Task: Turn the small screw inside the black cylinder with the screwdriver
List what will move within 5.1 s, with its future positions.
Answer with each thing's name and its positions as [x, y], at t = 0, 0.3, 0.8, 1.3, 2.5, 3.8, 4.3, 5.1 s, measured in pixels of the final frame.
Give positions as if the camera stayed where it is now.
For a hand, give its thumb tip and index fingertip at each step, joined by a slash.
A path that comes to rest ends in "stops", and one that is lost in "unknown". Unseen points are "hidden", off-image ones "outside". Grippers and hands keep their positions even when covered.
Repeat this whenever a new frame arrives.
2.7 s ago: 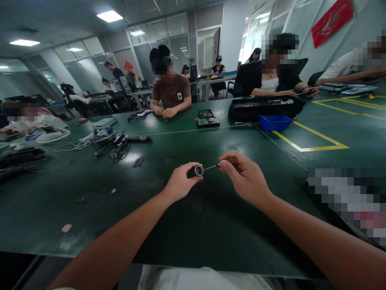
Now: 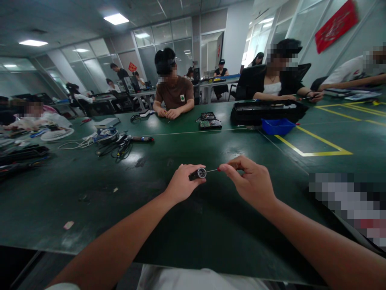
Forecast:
right hand: [221, 165]/[225, 169] [221, 170]/[219, 170] [225, 166]/[217, 157] [222, 167]/[216, 159] [226, 159]/[224, 164] [224, 163]/[219, 167] [224, 165]/[219, 161] [229, 157]/[225, 161]

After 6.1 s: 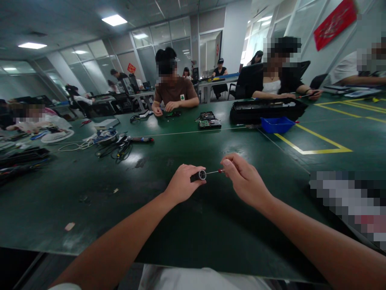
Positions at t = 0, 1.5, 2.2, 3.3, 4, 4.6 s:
small red-handled screwdriver: [221, 171] [220, 168] [222, 168] [228, 162] [229, 158] [230, 157]
black cylinder with silver rim: [199, 176] [199, 176] [199, 176] [197, 174] [191, 168] hidden
left hand: [205, 181]/[207, 170] [205, 181]/[206, 170] [205, 182]/[206, 170] [203, 180]/[205, 169] [197, 166]/[199, 163] [212, 185]/[210, 179]
right hand: [225, 163]/[222, 166] [221, 163]/[220, 167] [226, 161]/[219, 159] [232, 153]/[229, 159] [235, 151]/[231, 154] [237, 151]/[232, 154]

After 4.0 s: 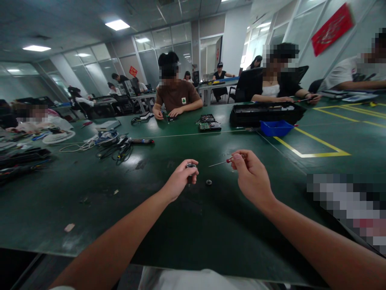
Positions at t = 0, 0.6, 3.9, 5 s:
small red-handled screwdriver: [229, 160] [229, 160] [223, 165] [226, 175]
black cylinder with silver rim: hidden hidden [24, 198] [198, 169]
left hand: [197, 168]/[199, 165] [212, 187]/[210, 181] [34, 191]/[30, 188] [205, 175]/[205, 165]
right hand: [235, 154]/[231, 157] [236, 154]/[232, 156] [227, 159]/[223, 161] [226, 163]/[227, 171]

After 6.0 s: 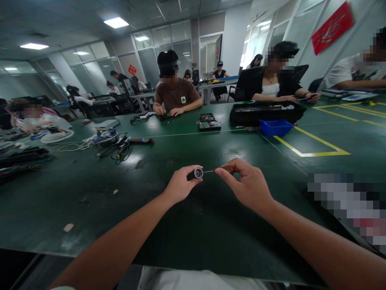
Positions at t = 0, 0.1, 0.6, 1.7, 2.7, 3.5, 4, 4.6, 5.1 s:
small red-handled screwdriver: [216, 171] [217, 169] [217, 173] [223, 165] [220, 171] [222, 169] stops
black cylinder with silver rim: [195, 174] [195, 174] [195, 174] [198, 176] [198, 176] [199, 177] [197, 174] [189, 172] [200, 190]
left hand: [201, 180]/[203, 168] [201, 180]/[203, 168] [201, 179]/[203, 168] [203, 182]/[205, 170] [204, 182]/[205, 170] [204, 184]/[205, 171] [203, 181]/[203, 168] [200, 174]/[200, 168] [205, 195]/[207, 189]
right hand: [218, 170]/[221, 171] [219, 171]/[217, 167] [217, 172]/[212, 168] [227, 159]/[224, 162] [225, 167]/[221, 167] [225, 166]/[223, 166] stops

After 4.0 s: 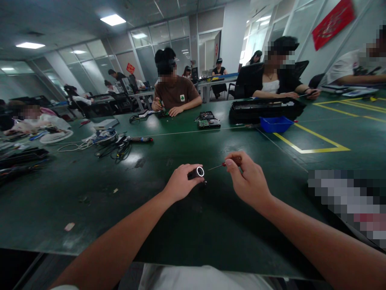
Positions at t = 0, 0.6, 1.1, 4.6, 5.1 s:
black cylinder with silver rim: [197, 172] [189, 170] [200, 188] hidden hidden
left hand: [203, 179]/[203, 166] [200, 172]/[199, 166] [205, 193]/[207, 187] unknown

